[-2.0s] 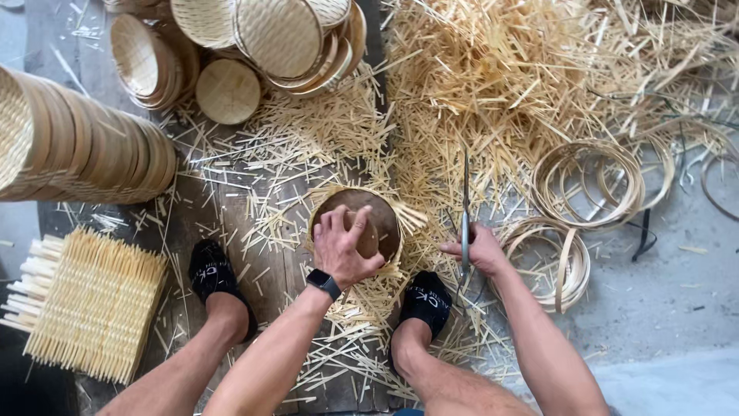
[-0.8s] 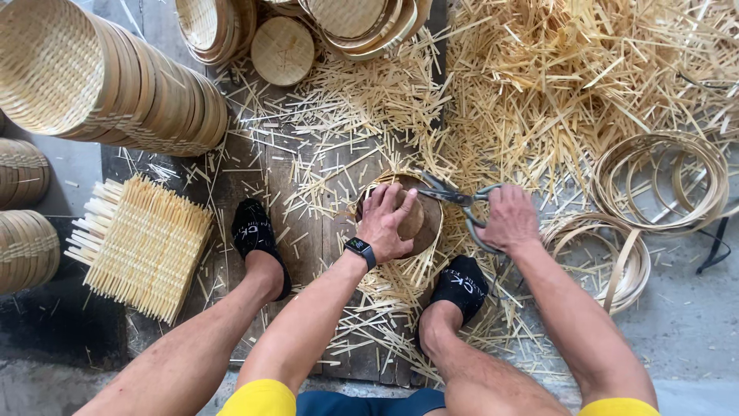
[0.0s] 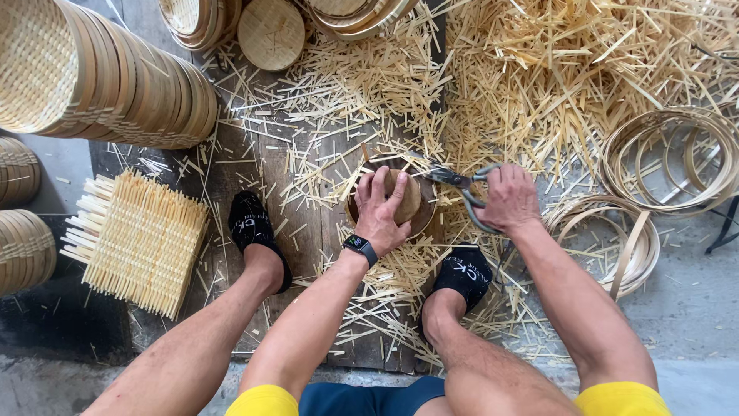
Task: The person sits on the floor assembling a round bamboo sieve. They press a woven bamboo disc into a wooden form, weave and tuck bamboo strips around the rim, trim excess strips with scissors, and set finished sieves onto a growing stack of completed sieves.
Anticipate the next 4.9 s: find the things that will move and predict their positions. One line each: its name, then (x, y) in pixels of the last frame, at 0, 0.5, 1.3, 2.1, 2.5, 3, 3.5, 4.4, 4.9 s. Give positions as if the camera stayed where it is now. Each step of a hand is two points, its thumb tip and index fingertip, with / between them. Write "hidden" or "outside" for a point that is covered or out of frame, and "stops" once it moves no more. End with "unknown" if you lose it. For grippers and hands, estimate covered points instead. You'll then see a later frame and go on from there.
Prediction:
large metal scissors: (462, 181) (455, 179) (458, 175) (461, 183) (464, 181) (455, 178) (460, 180) (509, 152) (509, 152)
round dark wooden form with knob: (394, 196) (389, 197) (387, 196) (390, 196) (398, 195) (401, 197) (405, 201) (417, 210) (408, 211)
round woven bamboo sieve: (394, 198) (392, 199) (392, 198) (391, 198) (394, 199) (397, 199) (399, 204) (407, 216) (404, 210)
left hand: (405, 226)/(405, 173) (393, 231)/(417, 185) (419, 223)/(400, 170) (418, 227)/(409, 178) (411, 231)/(412, 179) (412, 232)/(414, 177) (396, 244)/(425, 198) (411, 169)/(405, 169) (369, 199)/(360, 194)
right hand: (478, 195)/(497, 183) (473, 196)/(492, 180) (473, 194)/(495, 179) (478, 199)/(497, 183) (477, 197)/(497, 181) (481, 194)/(496, 180) (477, 196)/(494, 188) (443, 201)/(448, 202) (442, 219)/(443, 220)

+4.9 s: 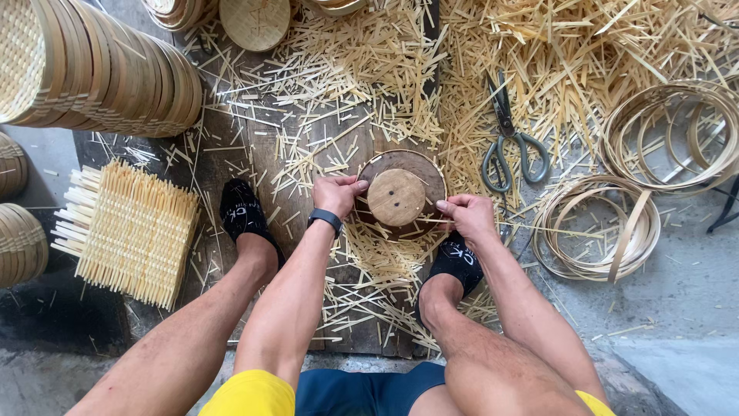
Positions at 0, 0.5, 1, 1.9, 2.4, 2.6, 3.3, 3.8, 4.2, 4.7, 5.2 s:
round dark wooden form with knob: (400, 194) (399, 187) (411, 194) (449, 205) (398, 204) (390, 197) (338, 197) stops
round woven bamboo sieve: (400, 194) (399, 187) (409, 169) (351, 163) (339, 131) (355, 122) (407, 180) (363, 143) outside outside outside
left hand: (364, 183)/(355, 179) (381, 215)/(380, 214) (396, 197)/(385, 171) (393, 178)/(370, 152) (362, 183)/(367, 169) (362, 189)/(373, 169) (382, 240)/(401, 218) (343, 199)/(361, 179) (36, 66)/(43, 46) (37, 81)/(50, 70) (170, 156)/(146, 126)
right hand: (438, 202)/(440, 204) (435, 208)/(436, 211) (425, 209)/(455, 176) (501, 214)/(479, 202) (449, 223)/(430, 200) (428, 186)/(420, 187) (463, 179)/(455, 173) (482, 182)/(467, 182) (460, 200)/(452, 201) stops

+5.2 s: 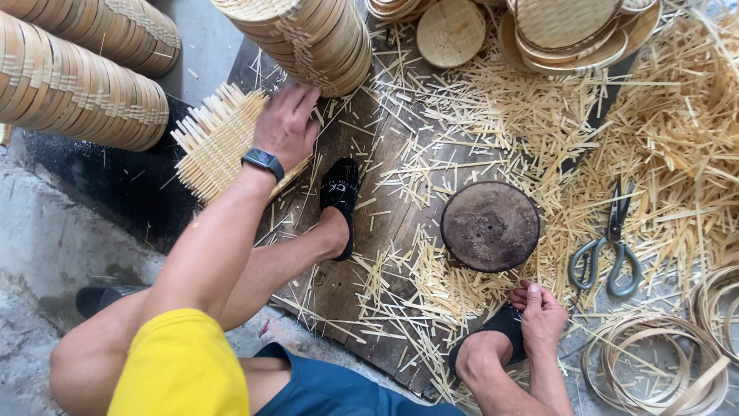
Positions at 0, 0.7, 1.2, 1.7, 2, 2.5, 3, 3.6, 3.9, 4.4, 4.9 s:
square woven bamboo mat: (229, 144) (229, 131) (498, 233) (486, 235) (475, 239) (501, 265) stops
curved bamboo rim strip: (700, 385) (700, 385) (700, 385) (700, 385) (700, 385) outside outside outside (461, 377) (521, 207) (496, 315)
left hand: (313, 126)/(312, 93) (256, 148)/(258, 143) (470, 294)/(491, 284) (440, 223)/(433, 211) (433, 229)/(419, 205) (475, 219)/(463, 196) (589, 280)/(589, 306) (518, 241)/(487, 305) (473, 201)/(476, 248) (421, 163)/(413, 189) (474, 183)/(475, 201)
right hand: (533, 284)/(522, 282) (531, 282)/(521, 281) (538, 259)/(538, 249) (521, 258)/(527, 251) (553, 282)/(571, 279) outside outside (514, 323)/(526, 322) (492, 290)/(510, 279) (591, 256)/(576, 233) (588, 260)/(566, 258)

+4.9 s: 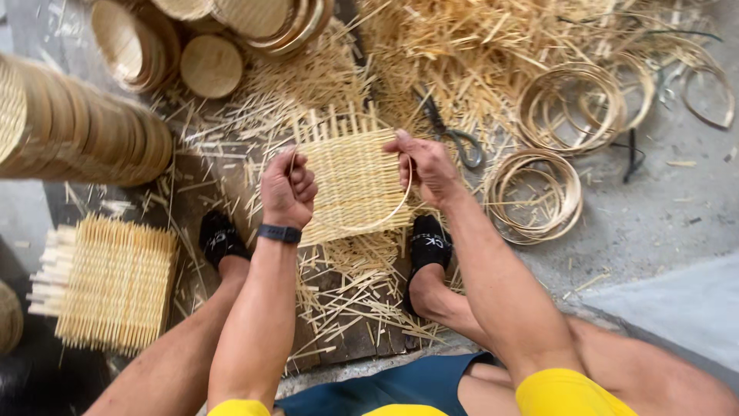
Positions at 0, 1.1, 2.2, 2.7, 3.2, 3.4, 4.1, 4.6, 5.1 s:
square woven bamboo mat: (350, 183) (350, 183) (343, 160) (356, 169) (353, 173) (346, 177) (346, 179) (350, 211) (356, 207)
curved bamboo rim strip: (364, 225) (347, 183) (357, 152) (364, 160) (360, 156) (350, 188) (351, 174) hidden hidden
left hand: (288, 147)/(298, 159) (309, 182)/(301, 180) (331, 152)/(326, 141) (342, 148)/(343, 146) (342, 146)/(344, 143) (341, 144)/(341, 149) (350, 168)/(327, 146) (321, 254)/(337, 243) (371, 233)/(351, 185)
right hand: (398, 142)/(390, 152) (390, 167)/(392, 159) (336, 234)/(330, 182) (334, 240)/(328, 198) (334, 200)/(330, 180) (346, 141)/(351, 149) (458, 126)/(473, 124) (449, 179)/(457, 166) (442, 177)/(464, 158)

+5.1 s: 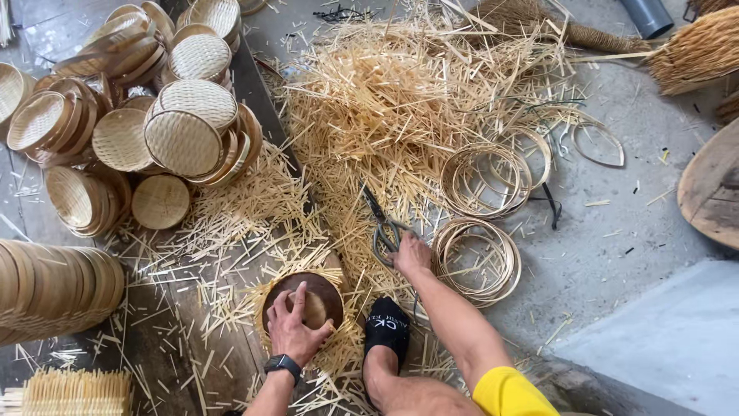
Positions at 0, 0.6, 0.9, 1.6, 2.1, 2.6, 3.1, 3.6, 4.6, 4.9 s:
large metal scissors: (382, 223) hidden hidden (527, 321) (527, 392) (433, 307) (367, 257) (360, 250) stops
round dark wooden form with knob: (304, 305) (128, 277) outside outside (27, 366) (295, 271) (306, 277) stops
square woven bamboo mat: (303, 307) (114, 280) outside outside (18, 370) (297, 272) (308, 277) stops
left hand: (331, 324)/(304, 282) (176, 304)/(134, 242) (71, 348)/outside outside (109, 375)/(33, 315) (327, 292)/(302, 244) (329, 292)/(290, 251) (333, 300)/(310, 253) (324, 306)/(307, 260) (323, 310)/(314, 261)
right hand: (391, 255)/(408, 233) (462, 381)/(475, 372) (503, 403)/(512, 395) (498, 384)/(498, 364) (503, 367)/(507, 370) (435, 340)/(452, 337) (378, 273)/(393, 249) (382, 257)/(389, 242) (384, 247)/(388, 238) (376, 250)/(384, 240)

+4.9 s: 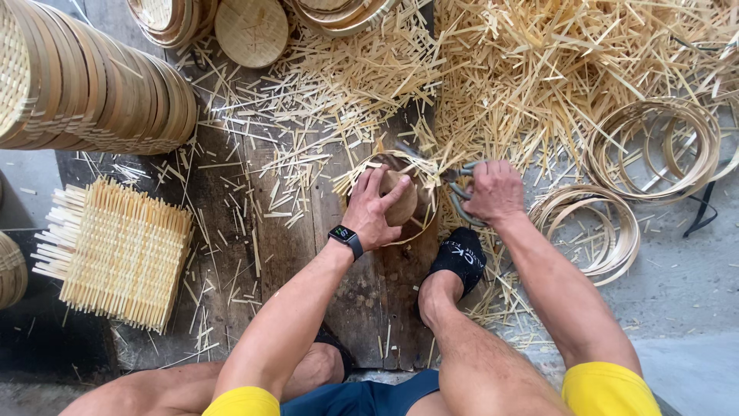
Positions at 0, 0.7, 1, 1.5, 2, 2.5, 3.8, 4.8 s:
large metal scissors: (453, 176) (461, 177) (466, 179) (461, 178) (457, 175) (455, 190) (448, 175) (507, 158)
round dark wooden form with knob: (393, 196) (390, 194) (391, 194) (392, 197) (388, 195) (388, 192) (395, 208) (403, 217)
square woven bamboo mat: (390, 196) (387, 195) (389, 193) (389, 196) (387, 194) (388, 192) (395, 208) (403, 218)
left hand: (396, 231)/(408, 178) (416, 209)/(384, 157) (415, 216)/(394, 163) (403, 231)/(418, 179) (417, 221)/(405, 167) (426, 201)/(384, 162) (395, 244)/(424, 196) (400, 168)/(393, 166)
right hand: (469, 184)/(484, 178) (470, 198)/(492, 178) (475, 187)/(488, 181) (475, 192)/(491, 178) (471, 196)/(494, 180) (474, 204)/(487, 203) (469, 186)/(480, 175) (430, 192)/(433, 193)

